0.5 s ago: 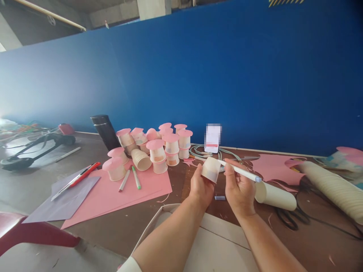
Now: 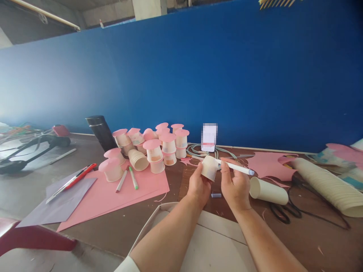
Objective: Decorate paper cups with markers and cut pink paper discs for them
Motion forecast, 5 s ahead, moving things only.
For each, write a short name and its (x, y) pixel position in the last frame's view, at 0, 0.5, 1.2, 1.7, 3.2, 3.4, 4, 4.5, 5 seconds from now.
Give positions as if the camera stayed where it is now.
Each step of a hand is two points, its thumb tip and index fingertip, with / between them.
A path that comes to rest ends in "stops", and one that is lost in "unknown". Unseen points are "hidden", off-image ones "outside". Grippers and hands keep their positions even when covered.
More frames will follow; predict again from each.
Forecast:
left hand: (202, 162)/(207, 160) (206, 162)/(211, 159) (207, 162)/(214, 161) (207, 162)/(213, 160) (206, 162)/(210, 160) stops

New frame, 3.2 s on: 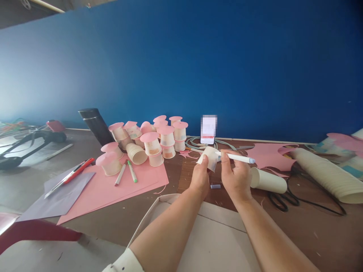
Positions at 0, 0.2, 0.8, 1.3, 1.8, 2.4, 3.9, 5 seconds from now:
white marker with pale blue end: (235, 157) (235, 157) (233, 158) (231, 158) (230, 158) (243, 156) (238, 156) (236, 156)

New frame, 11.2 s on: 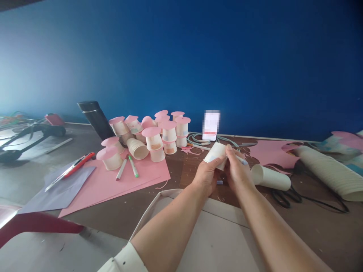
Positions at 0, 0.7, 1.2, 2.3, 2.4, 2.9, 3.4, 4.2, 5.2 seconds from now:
white marker with pale blue end: (241, 160) (244, 154) (241, 153) (238, 153) (237, 153) (233, 154) (232, 155) (246, 152) (243, 152)
left hand: (225, 156)/(224, 151) (211, 152)/(209, 148) (212, 152)/(211, 148) (213, 153)/(211, 149) (212, 153)/(211, 149) (210, 152)/(210, 149) (210, 152)/(210, 149) (211, 152)/(209, 149) (212, 153)/(212, 151)
right hand: (228, 146)/(225, 148) (227, 151)/(227, 146) (226, 150)/(225, 146) (224, 151)/(223, 148) (224, 151)/(222, 148) (221, 153)/(219, 150) (219, 154)/(218, 151) (229, 150)/(228, 146) (228, 150)/(227, 147)

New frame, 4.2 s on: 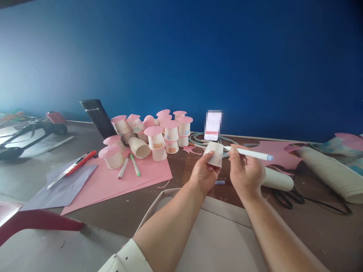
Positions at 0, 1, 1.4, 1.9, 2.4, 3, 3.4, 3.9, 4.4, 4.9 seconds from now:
white marker with pale blue end: (250, 153) (247, 152) (248, 152) (249, 152) (251, 152) (238, 156) (236, 156) (255, 153) (249, 154) (248, 154)
left hand: (213, 152)/(211, 149) (215, 153)/(215, 150) (214, 153)/(213, 150) (214, 152)/(212, 150) (213, 151)/(212, 149) (215, 151)/(216, 149) (222, 153)/(224, 151) (213, 152)/(212, 150) (215, 151)/(214, 150) (216, 152)/(216, 151)
right hand: (233, 150)/(231, 147) (232, 150)/(230, 147) (232, 150)/(231, 147) (232, 149)/(230, 147) (234, 148)/(233, 146) (223, 153)/(221, 144) (221, 152)/(227, 146) (241, 146)/(239, 139) (232, 150)/(230, 147) (232, 149)/(229, 147)

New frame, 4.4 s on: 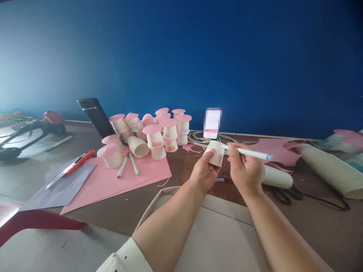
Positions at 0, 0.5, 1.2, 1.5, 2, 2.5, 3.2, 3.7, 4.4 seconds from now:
left hand: (213, 149)/(213, 148) (215, 150)/(215, 149) (217, 152)/(215, 148) (219, 155)/(215, 148) (218, 155)/(215, 149) (218, 155)/(215, 149) (222, 156)/(219, 149) (220, 156)/(217, 149) (217, 154)/(215, 148)

